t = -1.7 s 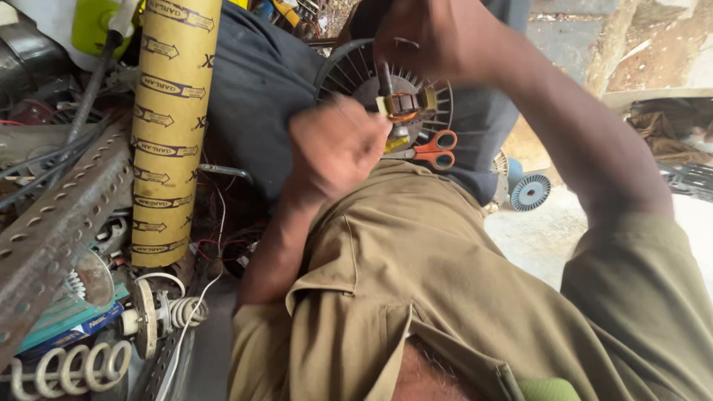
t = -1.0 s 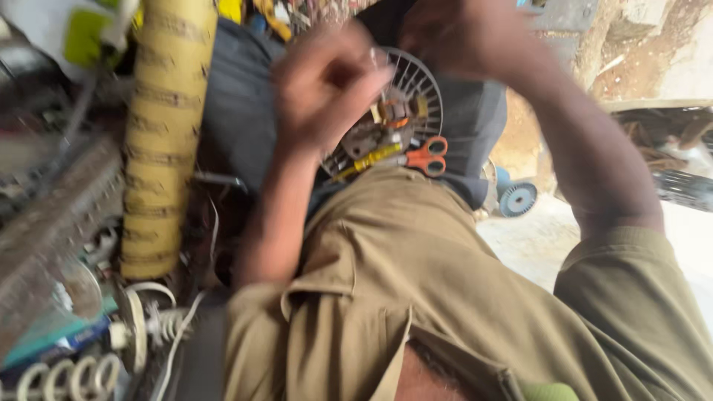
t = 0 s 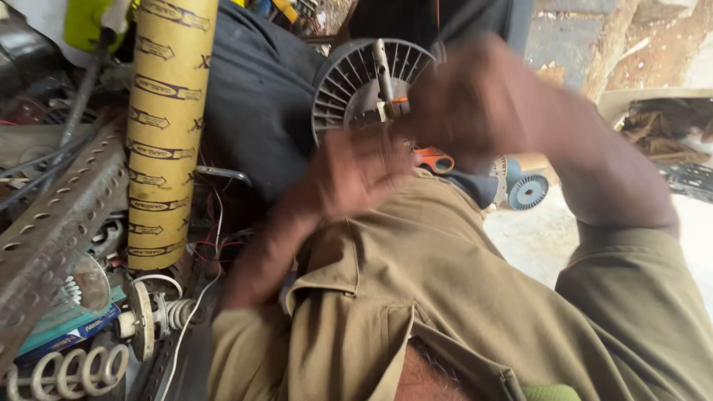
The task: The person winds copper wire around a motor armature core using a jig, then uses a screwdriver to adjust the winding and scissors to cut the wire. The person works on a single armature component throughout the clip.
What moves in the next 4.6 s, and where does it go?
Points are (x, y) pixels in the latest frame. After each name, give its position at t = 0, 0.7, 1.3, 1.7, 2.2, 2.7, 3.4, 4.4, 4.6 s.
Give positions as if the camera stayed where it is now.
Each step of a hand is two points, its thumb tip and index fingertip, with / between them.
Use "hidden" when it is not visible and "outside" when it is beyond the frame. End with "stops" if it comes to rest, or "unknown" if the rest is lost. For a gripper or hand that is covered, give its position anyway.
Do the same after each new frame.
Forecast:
thin copper wire strand: (437, 22) (416, 29) (410, 39) (407, 67) hidden hidden hidden (437, 20) hidden
left hand: (381, 113)/(374, 117) (384, 117)/(371, 125) (381, 127)/(372, 128) (404, 81)/(396, 68) (448, 80)/(420, 51) (382, 95)/(374, 89) (386, 69)/(374, 72) (382, 104)/(376, 104) (388, 86)/(370, 86)
right hand: (426, 140)/(407, 129) (415, 74)/(401, 66) (407, 87)/(393, 74) (429, 148)/(429, 145) (465, 23)/(465, 26) (404, 35)/(400, 26) (408, 38)/(413, 31) (420, 134)/(409, 123) (407, 42)/(406, 35)

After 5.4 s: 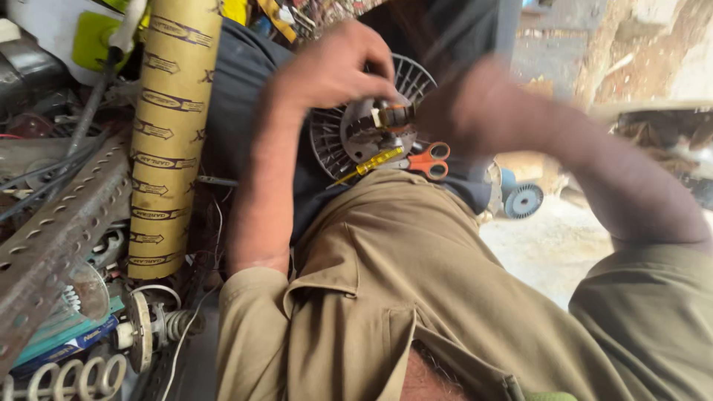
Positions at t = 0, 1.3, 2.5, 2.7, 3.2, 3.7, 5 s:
thin copper wire strand: hidden (392, 41) (422, 20) (427, 16) hidden hidden (413, 96)
left hand: (406, 82)/(396, 67) (404, 95)/(399, 86) (414, 83)/(404, 72) (381, 119)/(375, 116) (394, 87)/(389, 79) (412, 85)/(399, 72) (402, 88)/(389, 75)
right hand: (445, 133)/(448, 128) (437, 167)/(425, 158) (449, 146)/(443, 146) (414, 116)/(415, 109) (430, 174)/(417, 157) (432, 134)/(432, 128) (437, 90)/(436, 81)

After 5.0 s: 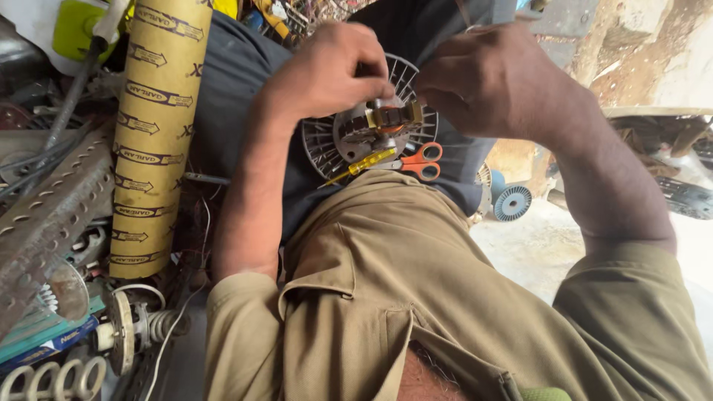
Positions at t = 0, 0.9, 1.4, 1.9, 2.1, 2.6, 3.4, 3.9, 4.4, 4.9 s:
thin copper wire strand: (410, 94) hidden hidden hidden hidden hidden (420, 93) (449, 137) (423, 122) (400, 108)
left hand: (399, 86)/(386, 73) (392, 83)/(384, 74) (408, 84)/(384, 75) (378, 116)/(369, 115) (409, 81)/(392, 68) (380, 95)/(367, 90) (409, 83)/(392, 70) (339, 92)/(336, 87) (395, 61)/(380, 67) (385, 78)/(377, 77)
right hand: (435, 87)/(434, 79) (436, 164)/(429, 154) (424, 65)/(422, 59) (395, 74)/(386, 60) (429, 88)/(421, 78) (413, 49)/(414, 39) (428, 84)/(425, 82) (471, 108)/(473, 104) (459, 59)/(463, 56) (424, 182)/(434, 186)

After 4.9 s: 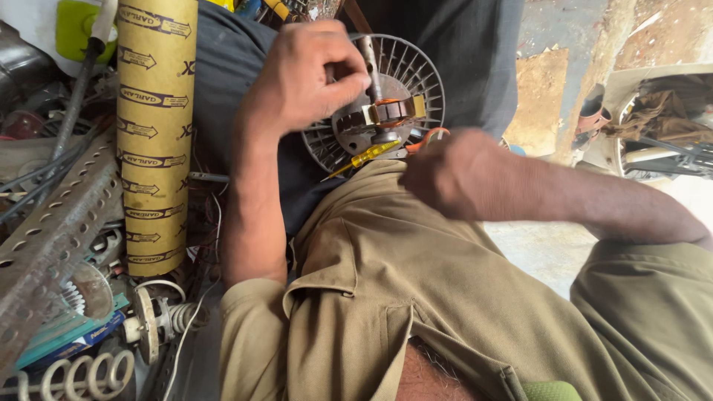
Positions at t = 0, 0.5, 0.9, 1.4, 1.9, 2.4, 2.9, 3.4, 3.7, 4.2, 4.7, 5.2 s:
thin copper wire strand: (392, 106) hidden hidden hidden hidden hidden (403, 4) hidden hidden hidden hidden hidden
left hand: (375, 76)/(366, 76) (379, 87)/(362, 89) (392, 129)/(385, 125) (393, 71)/(378, 60) (397, 67)/(376, 63) (391, 117)/(375, 116) (381, 156)/(379, 148) (388, 96)/(380, 89) (383, 95)/(370, 92) (366, 137)/(367, 128) (369, 121)/(366, 115) (398, 92)/(386, 80)
right hand: (422, 181)/(432, 184) (406, 45)/(404, 33) (430, 185)/(418, 164) (430, 135)/(413, 125) (417, 56)/(418, 43) (400, 39)/(399, 32) (399, 109)/(393, 102) (422, 160)/(404, 151) (407, 43)/(412, 38) (399, 87)/(391, 81) (409, 164)/(410, 151) (438, 144)/(426, 138)

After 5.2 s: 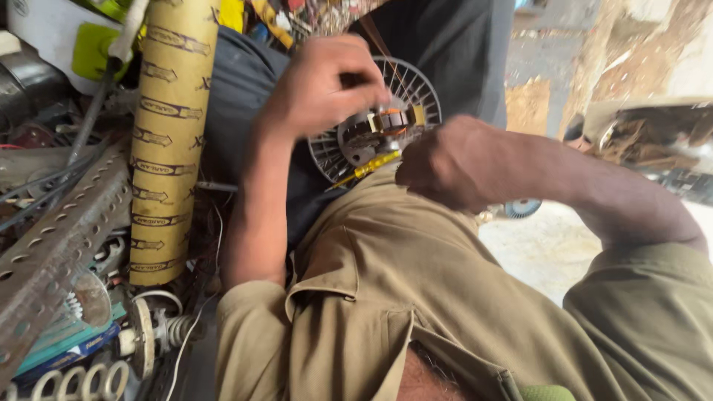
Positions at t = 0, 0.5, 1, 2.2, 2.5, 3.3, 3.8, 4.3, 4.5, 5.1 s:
slotted metal armature core with shaft and copper coil: (385, 120) (385, 120) (385, 120) (385, 120) (385, 120) (388, 146) (380, 118) (388, 119) (394, 109) (409, 99)
left hand: (400, 102)/(388, 91) (401, 84)/(384, 74) (379, 82)/(359, 81) (379, 95)/(363, 95) (397, 114)/(388, 103) (347, 137)/(351, 126) (356, 110)/(347, 71) (372, 100)/(382, 81) (370, 110)/(357, 64) (379, 134)/(371, 101)
right hand: (438, 152)/(427, 147) (432, 101)/(430, 96) (402, 59)/(404, 53) (395, 66)/(394, 59) (414, 172)/(403, 163) (430, 40)/(413, 50) (409, 79)/(367, 81) (414, 75)/(370, 95) (426, 58)/(374, 79) (420, 115)/(401, 96)

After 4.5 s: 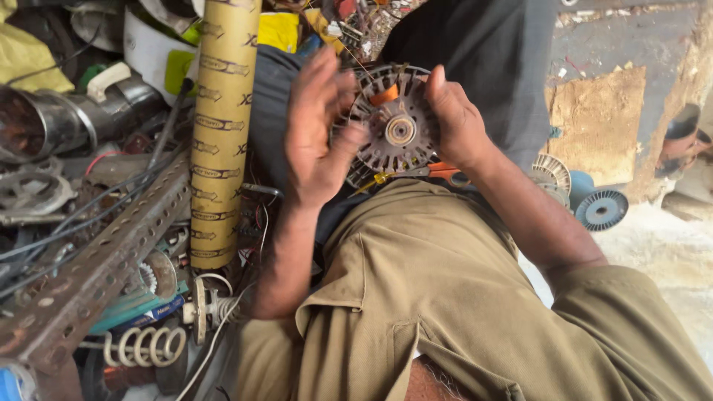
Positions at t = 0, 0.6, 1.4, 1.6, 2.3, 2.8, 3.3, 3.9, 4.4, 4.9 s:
slotted metal armature core with shaft and copper coil: (398, 123) (407, 114) (391, 126) (390, 129) (387, 140) (396, 129) (387, 127) stops
thin copper wire strand: (356, 58) (356, 58) (400, 48) (393, 51) (401, 47) (409, 67) (418, 90) (340, 75) (411, 28) hidden
left hand: (370, 128)/(354, 85) (384, 148)/(373, 117) (385, 149)/(379, 130) (386, 141)/(382, 133) (370, 144)/(369, 136) (380, 142)/(382, 127) (408, 95)/(390, 90) (387, 125)/(372, 126) (386, 153)/(377, 152) (398, 136)/(391, 131)
right hand: (433, 69)/(386, 90) (425, 127)/(409, 108) (420, 113)/(404, 108) (409, 120)/(399, 111) (424, 52)/(410, 56) (388, 93)/(359, 91) (430, 78)/(428, 68) (413, 64)/(413, 60) (408, 104)/(396, 97) (431, 164)/(417, 158)

